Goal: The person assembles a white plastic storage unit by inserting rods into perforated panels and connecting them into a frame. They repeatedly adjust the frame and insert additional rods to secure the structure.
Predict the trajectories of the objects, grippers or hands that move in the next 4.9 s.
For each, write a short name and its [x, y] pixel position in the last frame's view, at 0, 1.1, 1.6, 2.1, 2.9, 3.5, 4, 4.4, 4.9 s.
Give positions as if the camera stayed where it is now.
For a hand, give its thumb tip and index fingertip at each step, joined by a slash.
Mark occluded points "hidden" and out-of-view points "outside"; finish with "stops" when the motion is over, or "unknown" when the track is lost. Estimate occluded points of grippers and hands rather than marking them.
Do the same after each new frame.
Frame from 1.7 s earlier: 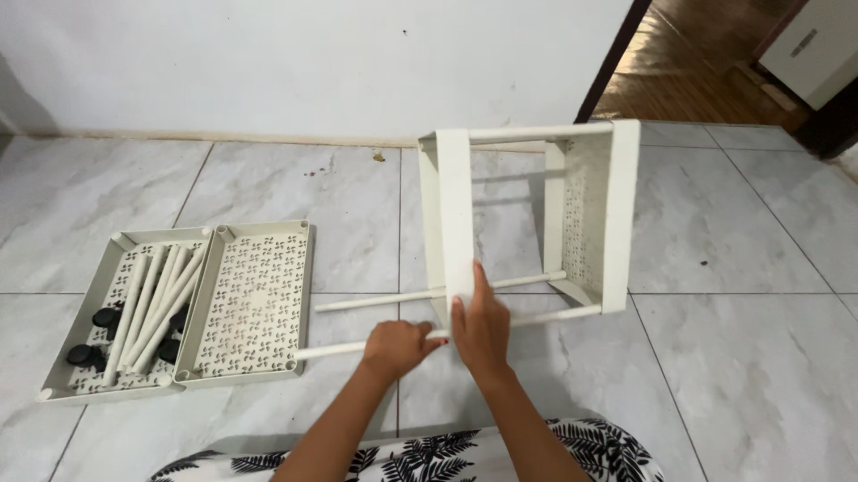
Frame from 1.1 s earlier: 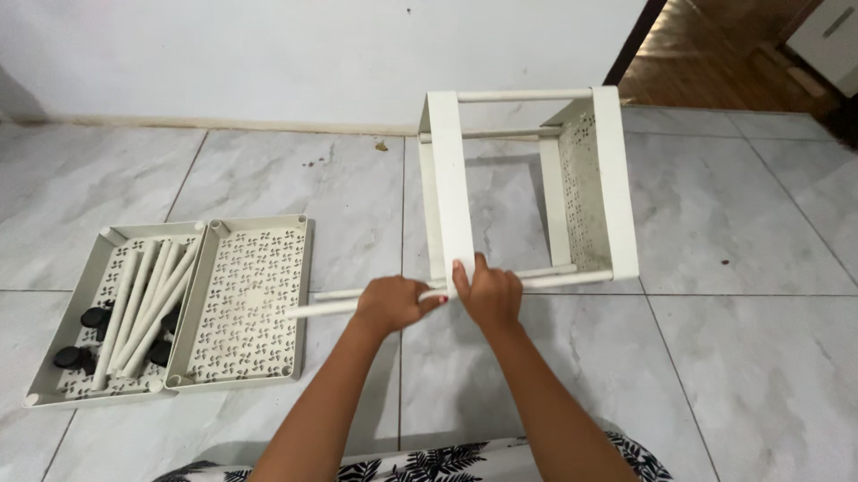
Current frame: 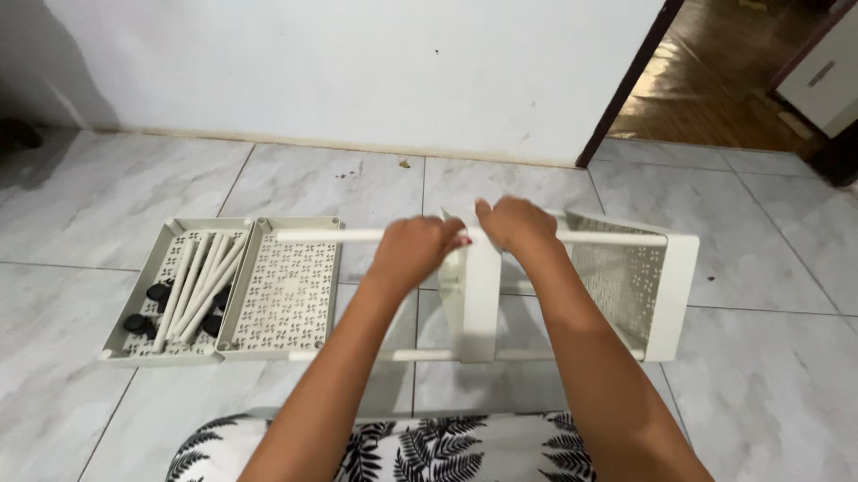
white plastic two-tray rack frame: [563, 288] [540, 251] [555, 283] [575, 295] [583, 302] [586, 297] [586, 299] [587, 301] [577, 285]
white plastic rod: [375, 355] [415, 316] [390, 347] [380, 344] [383, 322] [383, 310] [382, 313] [384, 308] [388, 319]
white plastic rod: [365, 236] [356, 209] [358, 231] [376, 224] [383, 215] [388, 209] [381, 212] [390, 209] [380, 212]
left hand: [467, 244]/[453, 236] [429, 179]/[425, 191] [439, 209]/[437, 216] [492, 341]/[474, 327] [475, 329]/[462, 319] [459, 317]/[449, 319] [457, 319]/[454, 316] [466, 322]/[427, 312] [458, 304]/[457, 303]
right hand: [480, 205]/[497, 232] [450, 170]/[454, 182] [454, 200]/[460, 215] [472, 217]/[474, 203] [490, 255]/[490, 228] [484, 254]/[493, 224] stops

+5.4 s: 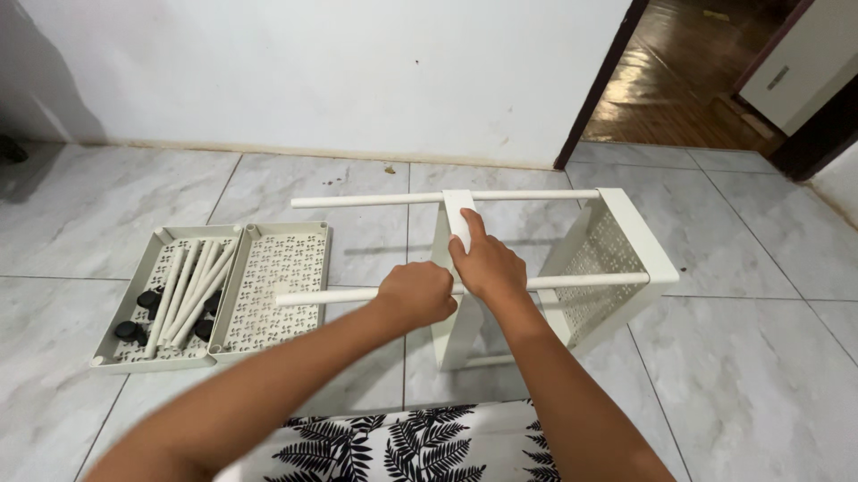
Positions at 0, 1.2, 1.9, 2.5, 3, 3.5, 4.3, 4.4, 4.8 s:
left hand: [440, 304]/[429, 304] [389, 302]/[374, 304] [429, 318]/[410, 310] [471, 289]/[451, 312] [460, 301]/[433, 290] [446, 321]/[421, 318] [422, 295]/[423, 297] [422, 288]/[422, 287] [430, 284]/[405, 316]
right hand: [455, 240]/[469, 212] [413, 311]/[418, 307] [443, 319]/[420, 273] [464, 314]/[449, 261] [471, 317]/[450, 266] [469, 304]/[458, 263] [447, 295]/[459, 284] [448, 295]/[461, 284] [449, 297]/[456, 291]

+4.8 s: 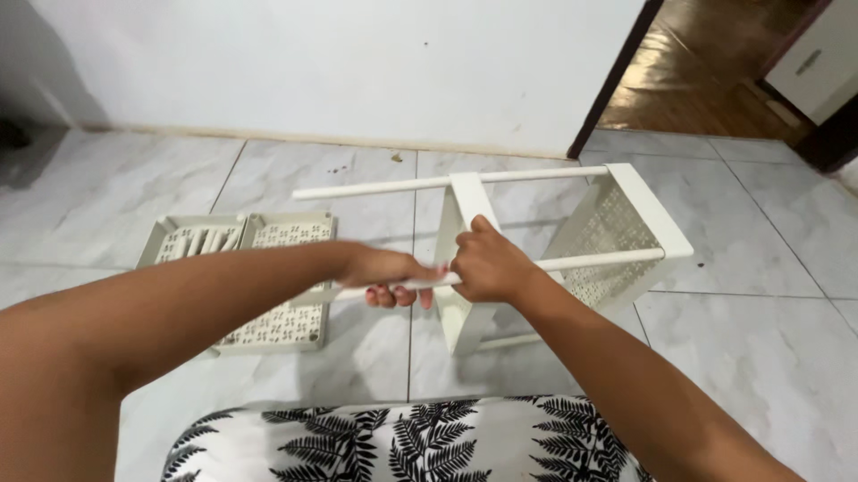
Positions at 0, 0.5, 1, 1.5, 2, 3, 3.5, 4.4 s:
white plastic two-tray rack frame: [552, 254] [562, 249] [559, 243] [548, 236] [555, 250] [549, 227] [551, 244] [554, 236]
white plastic rod: [375, 289] [377, 278] [386, 274] [384, 293] [386, 282] [383, 281] [377, 269] [379, 272]
left hand: [443, 269]/[417, 302] [438, 276]/[409, 276] [419, 294]/[383, 293] [428, 295]/[420, 301] [419, 287]/[418, 290] [377, 293]/[358, 302] [430, 267]/[421, 268] [423, 267]/[424, 271]
right hand: [463, 282]/[470, 276] [460, 274]/[468, 270] [467, 276]/[473, 267] [466, 277]/[470, 274] [460, 275]/[467, 275] [460, 270]/[472, 266] [455, 270]/[464, 260] [461, 270]/[474, 265]

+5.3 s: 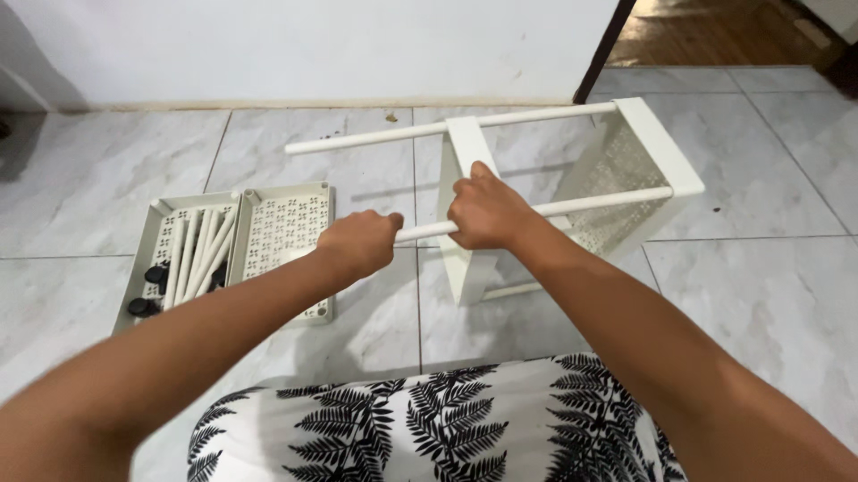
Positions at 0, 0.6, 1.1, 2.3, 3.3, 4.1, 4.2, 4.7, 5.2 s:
white plastic two-tray rack frame: [558, 195] [524, 173] [487, 160] [509, 165] [512, 172] stops
white plastic rod: [382, 238] [398, 268] [427, 282] [458, 244] [407, 237] [224, 211] [183, 232] [185, 258] [195, 259]
white plastic rod: [366, 138] [343, 163] [319, 209] [338, 184] [359, 135] stops
left hand: [378, 240]/[389, 235] [402, 264]/[417, 248] [442, 273]/[426, 288] [479, 203]/[477, 238] [386, 203]/[397, 198] [215, 284]/[213, 259] [177, 298]/[174, 278] [154, 312]/[151, 301] [162, 304]/[155, 291]
right hand: [457, 233]/[471, 227] [471, 240]/[483, 233] [469, 240]/[480, 231] [485, 208]/[457, 182] [422, 237]/[427, 197] [228, 300]/[223, 295] [186, 320]/[181, 318] [167, 309]/[173, 305] [173, 288]/[169, 266]

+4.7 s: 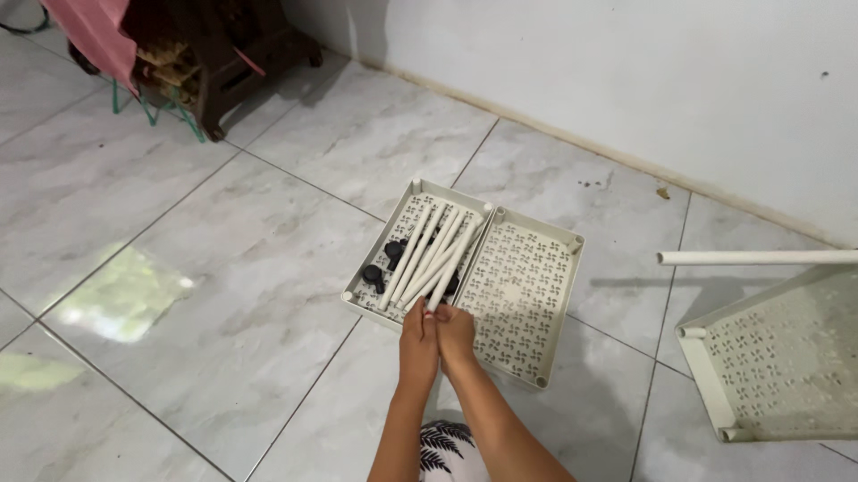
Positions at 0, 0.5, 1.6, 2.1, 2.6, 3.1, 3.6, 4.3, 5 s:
white plastic two-tray rack frame: [784, 355] [784, 355] [837, 290] [764, 280] [741, 264] [738, 273] [758, 275] [729, 258] [737, 269]
white plastic rod: [757, 257] [757, 257] [747, 377] [757, 445] [749, 431] [747, 460] [744, 454] [779, 474] [787, 455]
left hand: [426, 317]/[421, 300] [437, 313]/[431, 294] outside outside outside outside outside outside outside
right hand: [426, 313]/[429, 308] [449, 302]/[453, 277] outside outside outside [857, 456]/outside outside outside outside

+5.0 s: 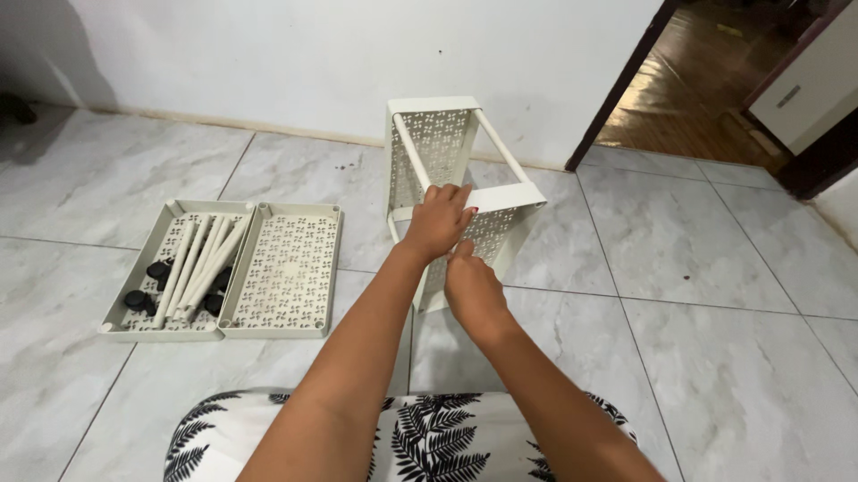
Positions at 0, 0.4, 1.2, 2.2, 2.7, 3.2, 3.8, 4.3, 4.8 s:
white plastic two-tray rack frame: [459, 195] [456, 193] [458, 196] [447, 191] stops
white plastic rod: [472, 295] [474, 296] [470, 302] [467, 309] [481, 297] [499, 304] [491, 301] [478, 287] [475, 278]
left hand: [471, 211]/[468, 187] [469, 208]/[464, 184] [469, 213]/[465, 185] [452, 214]/[449, 184] [463, 216]/[452, 189] [478, 214]/[460, 187] [471, 210]/[461, 180] [455, 166]/[456, 185] [478, 192]/[456, 171]
right hand: [452, 255]/[462, 256] [456, 265]/[465, 262] [447, 280]/[461, 277] [441, 255]/[438, 265] [453, 262]/[462, 270] [474, 245]/[462, 270] [458, 248]/[458, 271] [443, 248]/[461, 258] [445, 247]/[448, 258]

